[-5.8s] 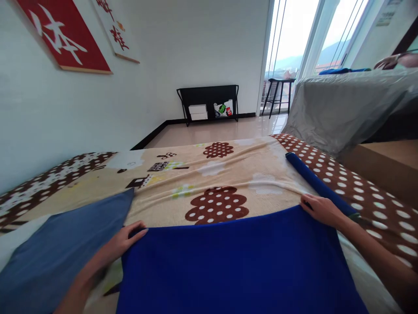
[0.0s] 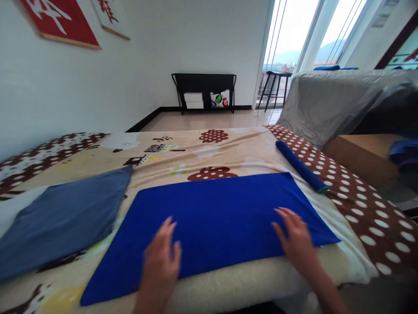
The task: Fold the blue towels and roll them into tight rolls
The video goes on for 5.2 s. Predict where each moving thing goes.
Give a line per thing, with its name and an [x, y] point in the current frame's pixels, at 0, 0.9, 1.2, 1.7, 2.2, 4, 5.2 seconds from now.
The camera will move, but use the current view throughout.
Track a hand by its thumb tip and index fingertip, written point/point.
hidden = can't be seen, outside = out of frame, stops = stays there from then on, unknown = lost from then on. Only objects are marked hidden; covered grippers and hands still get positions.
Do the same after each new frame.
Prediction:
left hand: [176, 241]/[175, 225] [173, 230]/[171, 211] [219, 195]/[218, 184] [154, 200]/[152, 190] [176, 194]/[177, 182] unknown
right hand: [280, 226]/[279, 211] [285, 217]/[285, 201] [221, 196]/[217, 188] [281, 183]/[279, 173] [265, 182]/[263, 173] [303, 256]/[299, 236] [283, 243]/[276, 238]

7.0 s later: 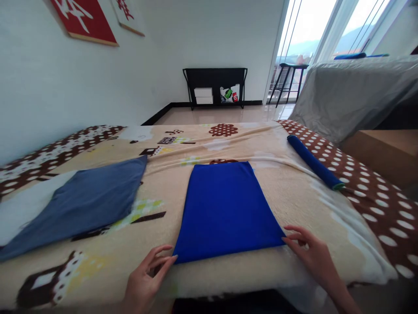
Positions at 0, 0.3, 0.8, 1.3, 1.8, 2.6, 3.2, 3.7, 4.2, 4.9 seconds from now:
royal blue towel: [225, 208] [227, 212] [228, 216] [228, 216] [227, 210] [228, 208] [226, 206] [228, 210] [228, 214] [228, 216]
left hand: [177, 257]/[172, 249] [175, 268]/[169, 261] [166, 285]/[167, 277] [196, 174]/[191, 173] [197, 166]/[194, 165] [195, 169]/[191, 169] [215, 176]/[216, 166] [191, 215]/[201, 201] unknown
right hand: [284, 239]/[284, 228] [289, 248]/[290, 235] [301, 254]/[298, 241] [248, 169]/[251, 167] [246, 165]/[248, 163] [247, 164]/[249, 163] [232, 173]/[230, 163] [263, 212]/[255, 198] [282, 256]/[270, 246] [256, 220]/[250, 210]

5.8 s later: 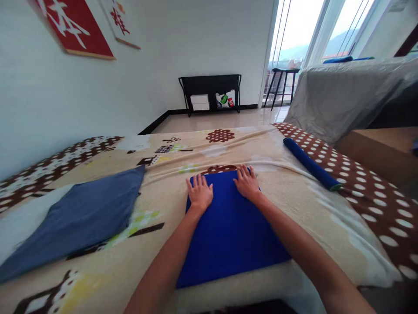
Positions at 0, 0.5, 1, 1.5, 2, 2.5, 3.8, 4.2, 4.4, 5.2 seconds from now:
royal blue towel: [227, 227] [229, 221] [229, 221] [229, 221] [227, 216] [228, 216] [229, 215] [228, 215] stops
left hand: [214, 185]/[208, 175] [206, 219]/[205, 203] [190, 286]/[202, 262] [170, 285]/[184, 274] [180, 262]/[183, 256] [191, 263]/[190, 259] [186, 287]/[193, 261] [181, 269]/[189, 256] [174, 271]/[183, 264] [216, 274]/[227, 257]
right hand: [230, 183]/[233, 171] [250, 206]/[251, 192] [284, 264]/[270, 244] [297, 259]/[283, 250] [283, 239]/[280, 236] [285, 248]/[281, 238] [283, 267]/[269, 245] [284, 247]/[274, 238] [289, 247]/[279, 241] [257, 267]/[243, 255]

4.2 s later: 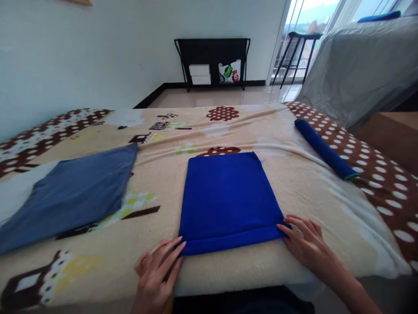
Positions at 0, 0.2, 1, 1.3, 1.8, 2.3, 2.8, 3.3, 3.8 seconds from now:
left hand: [177, 256]/[185, 245] [169, 259]/[179, 253] [214, 263]/[227, 247] [199, 265]/[205, 245] [187, 264]/[191, 241] [184, 259]/[188, 237] [183, 255]/[195, 244] [194, 253]/[204, 242] [203, 260]/[209, 241]
right hand: [288, 236]/[278, 227] [293, 237]/[284, 231] [260, 258]/[244, 245] [267, 255]/[256, 239] [284, 246]/[274, 226] [277, 245]/[269, 222] [288, 237]/[278, 229] [283, 237]/[276, 228] [267, 246]/[256, 230]

